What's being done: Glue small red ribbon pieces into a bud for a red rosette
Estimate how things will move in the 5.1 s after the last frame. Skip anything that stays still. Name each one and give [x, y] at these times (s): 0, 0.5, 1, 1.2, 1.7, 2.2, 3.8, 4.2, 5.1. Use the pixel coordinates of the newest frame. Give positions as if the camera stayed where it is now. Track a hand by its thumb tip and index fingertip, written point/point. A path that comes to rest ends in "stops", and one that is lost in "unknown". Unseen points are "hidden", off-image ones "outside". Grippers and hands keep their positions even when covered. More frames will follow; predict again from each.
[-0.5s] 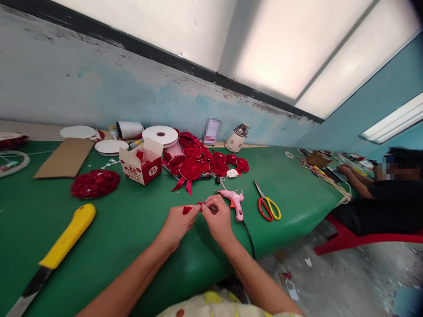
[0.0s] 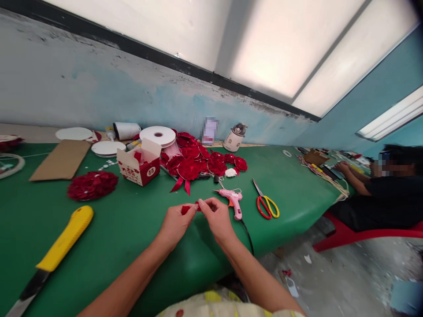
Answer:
small red ribbon piece: [186, 210] [184, 209] [186, 210] [185, 209] [186, 209] [184, 208] hidden [166, 184] hidden
left hand: [200, 205]/[199, 214] [203, 207]/[199, 214] [205, 209]/[197, 217] [204, 208]/[197, 217] [203, 210]/[196, 217] [201, 206]/[196, 215] [161, 188]/[160, 177] [171, 189]/[170, 172] [169, 183]/[175, 184]
right hand: [202, 202]/[201, 208] [202, 203]/[202, 208] [198, 202]/[200, 208] [199, 200]/[199, 206] [198, 203]/[199, 210] [202, 200]/[202, 208] [199, 210]/[199, 214] [199, 208]/[199, 213] [190, 167]/[191, 169]

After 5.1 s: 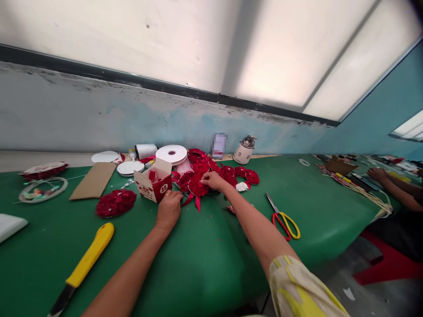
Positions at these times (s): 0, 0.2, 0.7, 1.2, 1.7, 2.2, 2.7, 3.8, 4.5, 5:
small red ribbon piece: hidden hidden hidden hidden [203, 201] [207, 223] [206, 222] [203, 220] [211, 219] [214, 218]
red rosette with ribbon tails: [198, 185] [198, 185] [213, 186] [189, 200] stops
left hand: [181, 199]/[187, 200] [180, 199]/[186, 201] [180, 200]/[186, 201] [176, 207]/[176, 195] [171, 204]/[175, 199] [209, 223]/[209, 221] [207, 221]/[205, 223] [205, 222]/[204, 220] [214, 224]/[212, 221] [218, 222]/[215, 219]
right hand: [201, 183]/[202, 184] [201, 181]/[204, 182] [217, 181]/[219, 184] [194, 192]/[197, 194] [207, 198]/[207, 200] [209, 218]/[209, 220] [211, 214]/[207, 220] [205, 224]/[206, 228] [212, 223]/[212, 227] [215, 222]/[215, 225]

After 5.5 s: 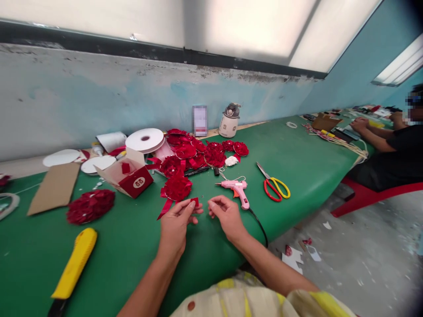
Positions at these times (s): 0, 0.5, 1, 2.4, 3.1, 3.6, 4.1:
pink hot glue gun: [237, 188] [236, 186] [238, 185] [234, 202] stops
right hand: [210, 202]/[209, 204] [241, 190]/[245, 193] [238, 190]/[242, 193] [237, 215]/[234, 203] [238, 217]/[234, 206] stops

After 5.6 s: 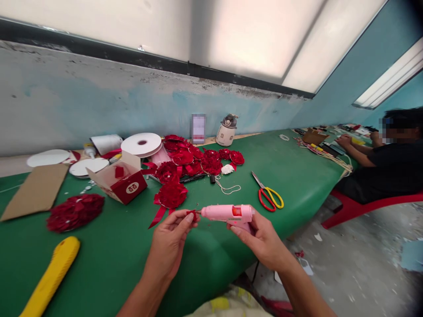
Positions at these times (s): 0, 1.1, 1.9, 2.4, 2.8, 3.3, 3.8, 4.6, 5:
pink hot glue gun: [231, 215] [231, 217] [234, 216] [239, 194] [225, 193] [226, 194] [222, 206] [215, 214] [216, 214]
right hand: [234, 228]/[231, 216] [236, 230]/[231, 218] [238, 231]/[234, 218] [239, 204]/[237, 196] [224, 199]/[224, 193] [227, 199]/[228, 196] [226, 216]/[225, 207] [220, 227]/[219, 216] [222, 227]/[221, 215]

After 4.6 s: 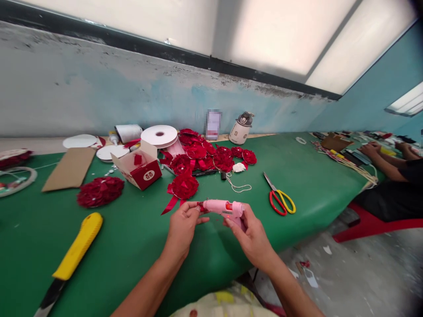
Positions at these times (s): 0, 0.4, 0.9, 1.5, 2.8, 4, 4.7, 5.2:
small red ribbon piece: [200, 207] [200, 206] [201, 206] [201, 206] [200, 205] [200, 205] [200, 206] [212, 217]
pink hot glue gun: [227, 209] [228, 209] [229, 209] [229, 209] [230, 209] [231, 208] [241, 201] [227, 193]
left hand: [203, 205]/[204, 205] [204, 205]/[201, 204] [204, 204]/[201, 205] [202, 204]/[201, 205] [200, 204]/[200, 204] [200, 204]/[200, 205] [201, 205]/[201, 204] [213, 218]/[213, 208]
right hand: [231, 222]/[230, 211] [233, 222]/[232, 211] [233, 222]/[233, 210] [234, 222]/[233, 210] [234, 221]/[234, 210] [235, 221]/[234, 210] [238, 212]/[242, 201] [219, 209]/[222, 190]

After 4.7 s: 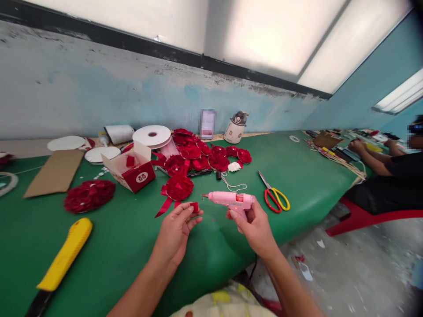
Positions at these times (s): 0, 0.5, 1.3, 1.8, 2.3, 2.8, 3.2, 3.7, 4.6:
small red ribbon piece: [194, 208] [207, 218] [201, 218] [190, 206] [192, 207] [195, 213] [200, 227] [200, 209] [206, 212]
pink hot glue gun: [235, 202] [220, 194] [225, 185] [223, 186] [223, 187] stops
left hand: [195, 206]/[196, 206] [207, 219]/[207, 209] [201, 221]/[199, 218] [191, 207]/[189, 205] [191, 209]/[190, 205] [194, 215]/[194, 209] [200, 227]/[200, 223] [201, 213]/[194, 208] [203, 213]/[203, 209]
right hand: [233, 213]/[236, 200] [213, 210]/[217, 190] [222, 194]/[226, 181] [222, 195]/[221, 185] [223, 195]/[223, 186] [242, 200]/[243, 195] [207, 224]/[204, 220] [209, 217]/[209, 214] [209, 212]/[209, 213]

